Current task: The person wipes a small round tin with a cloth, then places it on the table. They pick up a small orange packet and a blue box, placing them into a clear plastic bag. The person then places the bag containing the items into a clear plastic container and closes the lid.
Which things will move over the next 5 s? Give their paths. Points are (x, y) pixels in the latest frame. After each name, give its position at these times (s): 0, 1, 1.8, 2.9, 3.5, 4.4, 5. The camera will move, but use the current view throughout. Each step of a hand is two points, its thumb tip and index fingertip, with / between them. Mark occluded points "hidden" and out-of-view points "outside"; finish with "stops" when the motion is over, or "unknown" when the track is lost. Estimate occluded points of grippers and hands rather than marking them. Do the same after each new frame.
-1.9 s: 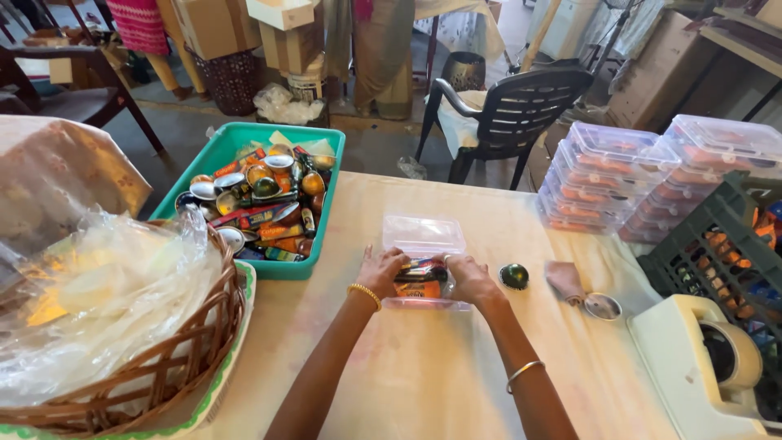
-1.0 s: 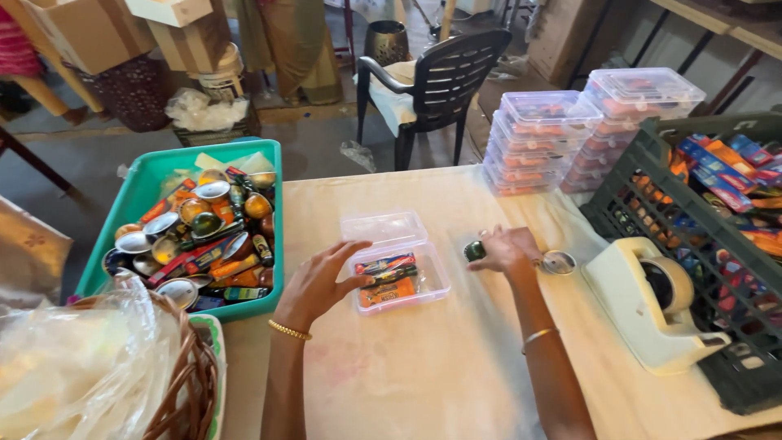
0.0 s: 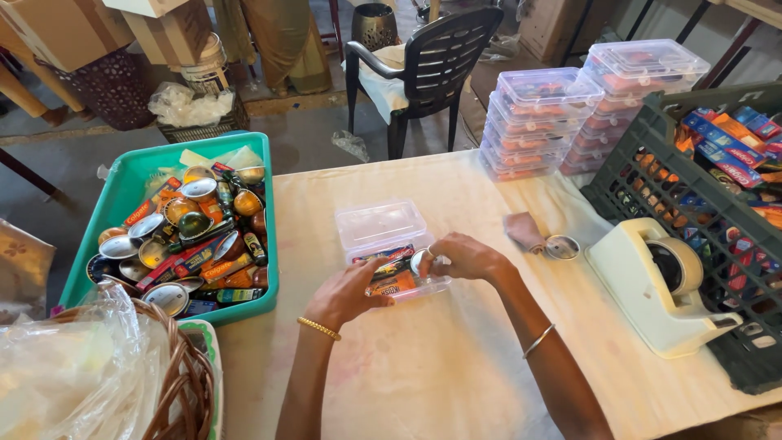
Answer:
small round dark green tin: (424, 263) (426, 268) (429, 279) hidden (425, 264) (413, 241) (419, 265)
left hand: (392, 302)/(384, 257) (401, 308)/(395, 260) (428, 308)/(427, 283) (447, 298)/(439, 264) (446, 296)/(438, 265) (430, 301)/(418, 272) (354, 266)/(323, 248)
right hand: (436, 275)/(425, 269) (434, 290)/(428, 257) (431, 259)/(435, 244) (426, 234)/(430, 212) (459, 214)/(435, 212) (437, 229)/(433, 218) (428, 258)/(417, 226)

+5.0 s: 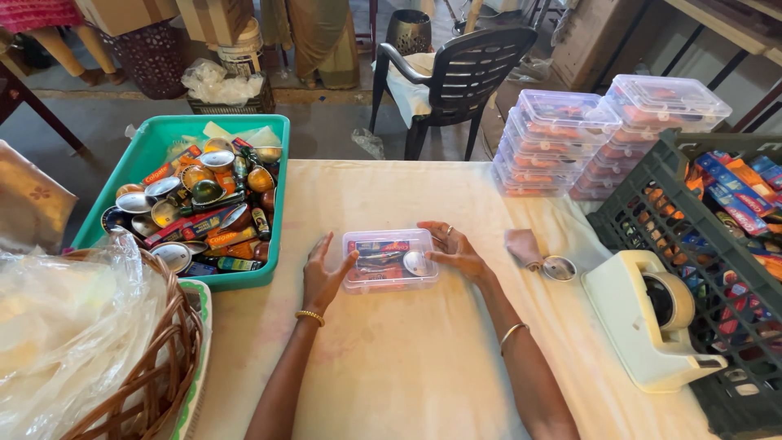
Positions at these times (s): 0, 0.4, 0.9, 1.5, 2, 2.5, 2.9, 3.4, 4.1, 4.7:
clear plastic container with hinged lid: (389, 259) (387, 257) (388, 258) (386, 254) (429, 206) (430, 204) (423, 202) (368, 241) (375, 230) (572, 99)
small round dark green tin: (417, 263) (415, 261) (415, 257) (415, 253) (437, 231) (457, 210) (449, 204) (391, 226) (403, 218) hidden
left hand: (354, 254)/(327, 233) (347, 250)/(330, 233) (355, 258)/(340, 235) (348, 255)/(350, 239) (380, 281)/(361, 249) (378, 280)/(362, 255) (377, 279)/(363, 257) (357, 260)/(323, 234) (315, 244)/(330, 240) (333, 246)/(344, 238)
right hand: (426, 256)/(420, 225) (422, 254)/(416, 242) (378, 298)/(379, 256) (376, 290)/(367, 259) (423, 235)/(420, 207) (427, 233)/(417, 216) (421, 236)/(417, 222) (398, 274)/(388, 269) (403, 247)/(406, 231) (583, 121)/(598, 90)

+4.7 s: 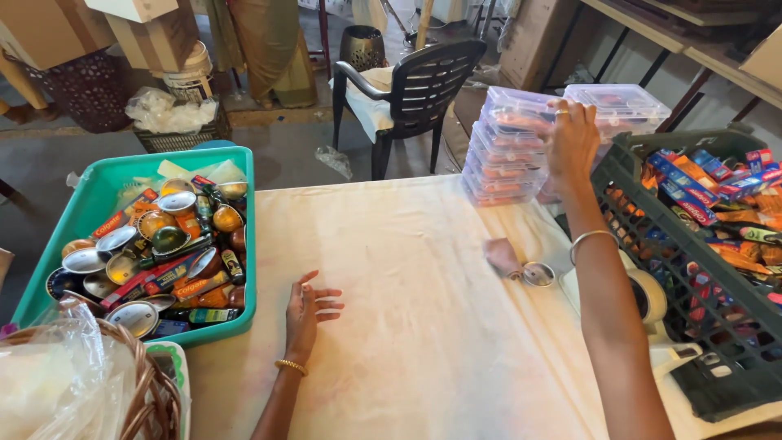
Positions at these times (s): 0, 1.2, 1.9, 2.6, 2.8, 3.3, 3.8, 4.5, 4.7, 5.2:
small blue toothpaste box: hidden hidden hidden hidden hidden (722, 227) (452, 246) (363, 290) stops
small orange packet: hidden hidden hidden hidden hidden (748, 249) (465, 271) (434, 273) (449, 267) (454, 270)
small dark green bottle: hidden hidden hidden hidden (742, 234) (778, 223) (492, 279) (463, 299) (472, 295) (485, 304)
left hand: (306, 283)/(317, 272) (317, 295)/(330, 296) (303, 302)/(310, 305) (315, 303)/(322, 306) (317, 304)/(324, 306) (328, 307)/(334, 308) (355, 309)/(351, 294) (351, 319)/(342, 294) stops
right hand: (540, 132)/(550, 102) (747, 212)/(771, 193) (747, 247)/(753, 232) (727, 250)/(733, 212) (718, 259)/(714, 231) (749, 242)/(762, 212) (482, 270)/(489, 252) (434, 276)/(452, 270) (450, 268)/(478, 257) (483, 265)/(502, 262)

